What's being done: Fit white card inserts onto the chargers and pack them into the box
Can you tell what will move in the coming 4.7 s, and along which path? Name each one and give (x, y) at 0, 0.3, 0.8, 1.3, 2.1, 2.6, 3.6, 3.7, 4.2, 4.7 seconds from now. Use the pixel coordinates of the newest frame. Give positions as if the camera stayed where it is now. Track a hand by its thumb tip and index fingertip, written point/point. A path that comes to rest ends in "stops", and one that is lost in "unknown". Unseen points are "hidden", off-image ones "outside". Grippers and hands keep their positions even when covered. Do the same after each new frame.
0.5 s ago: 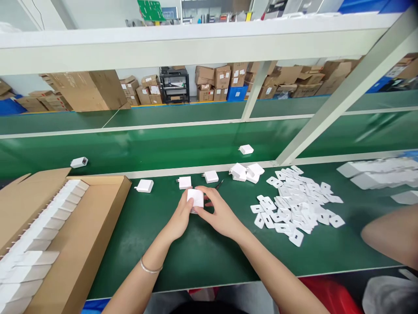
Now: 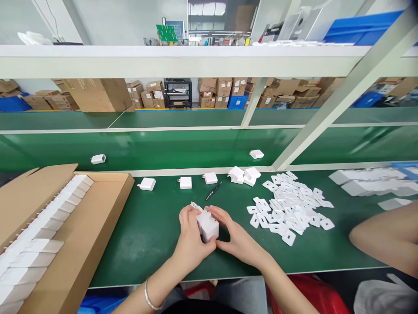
white charger: (210, 229) (216, 231) (216, 231) (214, 235) (216, 231) (214, 233) (216, 231) (216, 230) (205, 221) (203, 219)
bunch of white chargers: (199, 213) (202, 218) (207, 223) (201, 221) (200, 221) (200, 222) (184, 217) (184, 217) (195, 220) (191, 219)
white charger: (98, 159) (98, 159) (98, 159) (98, 159) (98, 159) (98, 159) (98, 159) (98, 159) (98, 159) (220, 154)
left hand: (209, 236)/(202, 214) (213, 238)/(204, 215) (204, 236)/(216, 216) (197, 230)/(207, 219) (196, 230)/(205, 217) (197, 231)/(205, 217) (217, 240)/(211, 225) (217, 240)/(211, 225) (203, 231)/(201, 203) (188, 213)/(191, 200)
right hand: (217, 241)/(210, 207) (223, 241)/(219, 210) (213, 239)/(216, 224) (211, 242)/(214, 232) (217, 238)/(216, 218) (216, 243)/(210, 222) (214, 241)/(212, 222) (214, 241)/(212, 222) (204, 232)/(206, 204) (222, 159)/(225, 151)

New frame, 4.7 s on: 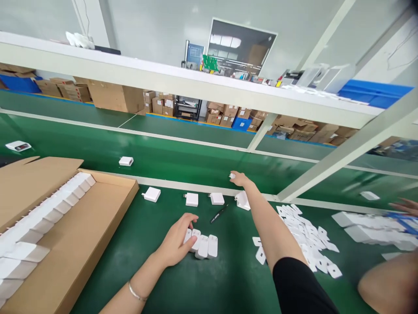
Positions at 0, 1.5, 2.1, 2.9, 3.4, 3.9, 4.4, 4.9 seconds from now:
white charger: (212, 246) (222, 244) (210, 246) (210, 242) (163, 224) (81, 207) hidden hidden
bunch of white chargers: (197, 242) (191, 240) (188, 241) (189, 241) (146, 233) (59, 215) (56, 216) (52, 217)
white charger: (233, 176) (218, 193) stops
white charger: (18, 147) (18, 147) (18, 147) (18, 147) (18, 147) (18, 147) (18, 147) (161, 168)
left hand: (196, 236)/(199, 220) (193, 247)/(195, 229) (190, 248)/(192, 231) (191, 247)/(192, 230) (146, 237)/(148, 216) (67, 221)/(65, 209) (75, 213)/(84, 202) (115, 243)/(126, 222)
right hand: (230, 179)/(232, 172) (226, 234)/(215, 228) (212, 253)/(204, 235) (205, 253)/(202, 226) (156, 238)/(152, 219) (86, 217)/(79, 201) (98, 201)/(92, 187) (165, 173)/(167, 167)

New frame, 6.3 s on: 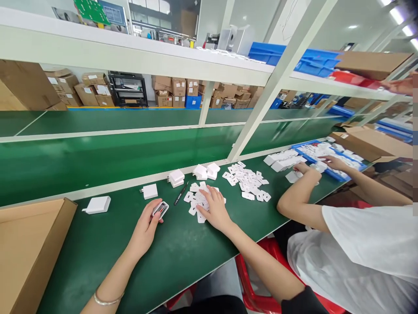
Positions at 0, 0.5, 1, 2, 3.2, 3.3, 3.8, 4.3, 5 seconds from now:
white charger: (160, 210) (151, 216) (155, 213) (162, 211) (157, 211) (155, 215) outside outside (11, 251)
white slotted card insert: hidden (189, 198) (158, 215) (164, 219) (159, 219) (156, 223) hidden hidden hidden
left hand: (159, 211)/(162, 202) (140, 209)/(160, 210) (147, 212)/(162, 210) (159, 219)/(166, 206) (150, 207)/(164, 202) (148, 211)/(159, 200) outside unknown
right hand: (199, 205)/(200, 192) (191, 200)/(186, 197) (157, 221)/(151, 211) (166, 211)/(161, 209) (164, 222)/(158, 200) (163, 223)/(158, 199) (182, 209)/(182, 198) (186, 206)/(185, 199) (189, 203)/(187, 202)

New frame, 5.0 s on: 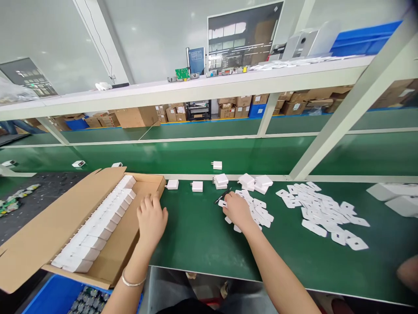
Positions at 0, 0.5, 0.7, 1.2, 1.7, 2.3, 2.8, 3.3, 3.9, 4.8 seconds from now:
white charger: (197, 186) (197, 186) (197, 186) (197, 186) (194, 187) (194, 195) (197, 198) (204, 201) stops
white slotted card insert: (223, 203) (218, 204) (218, 205) (214, 208) (209, 220) (208, 216) (208, 207) (204, 200) (205, 203) (205, 204)
left hand: (163, 207)/(158, 196) (182, 189)/(180, 186) (182, 189)/(179, 186) (196, 191)/(193, 178) (190, 185)/(197, 182) (188, 192)/(200, 190) (193, 193)/(200, 195) (204, 200)/(208, 199) (195, 191)/(200, 187) (193, 187)/(192, 183)
right hand: (228, 206)/(227, 204) (222, 207)/(221, 206) (221, 207)/(220, 206) (214, 205)/(212, 206) (215, 226)/(205, 219) (210, 220)/(208, 215) (209, 209)/(207, 204) (206, 204)/(202, 194) (209, 196)/(204, 197) (209, 197)/(205, 197)

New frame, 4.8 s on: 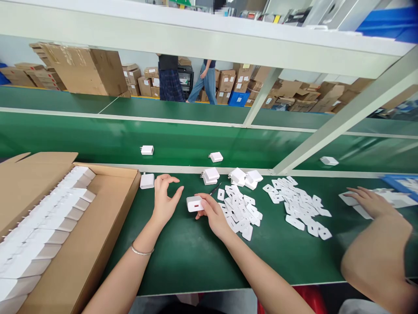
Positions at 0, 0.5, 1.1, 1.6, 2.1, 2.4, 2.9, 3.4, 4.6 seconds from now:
white charger: (195, 204) (194, 204) (196, 202) (181, 185) (175, 180) (175, 182) (195, 198) (194, 199) (203, 199)
white charger: (147, 150) (147, 150) (147, 150) (147, 150) (185, 158) (183, 174) (188, 175) stops
white slotted card insert: (195, 207) (195, 206) (196, 205) (181, 188) (174, 182) (174, 184) (195, 200) (194, 202) (203, 203)
left hand: (181, 187)/(179, 181) (180, 186)/(186, 182) (185, 187)/(184, 186) (174, 178)/(183, 183) (163, 174)/(178, 180) (163, 175)/(179, 181) (189, 192)/(197, 197) (192, 194)/(196, 198) (198, 192)/(202, 188)
right hand: (202, 199)/(194, 197) (201, 200)/(194, 197) (203, 199)/(197, 194) (191, 166)/(192, 165) (189, 166)/(185, 158) (185, 183)/(178, 174) (198, 195)/(195, 193) (198, 195)/(195, 194) (211, 200)/(203, 191)

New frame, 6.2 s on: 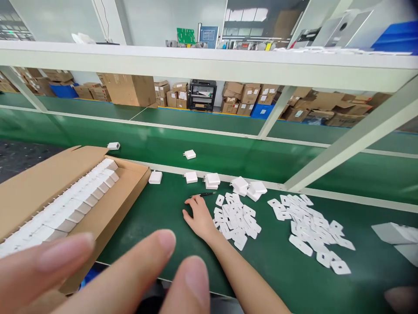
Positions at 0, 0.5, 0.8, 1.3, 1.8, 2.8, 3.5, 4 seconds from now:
white charger: (114, 146) (114, 146) (114, 146) (114, 146) (166, 150) (180, 189) (182, 192) (190, 197)
white slotted card insert: hidden hidden hidden hidden hidden hidden (205, 195) (194, 203)
black pen: (207, 194) (197, 194) stops
right hand: (186, 210)/(185, 204) (201, 200)/(203, 200) unknown

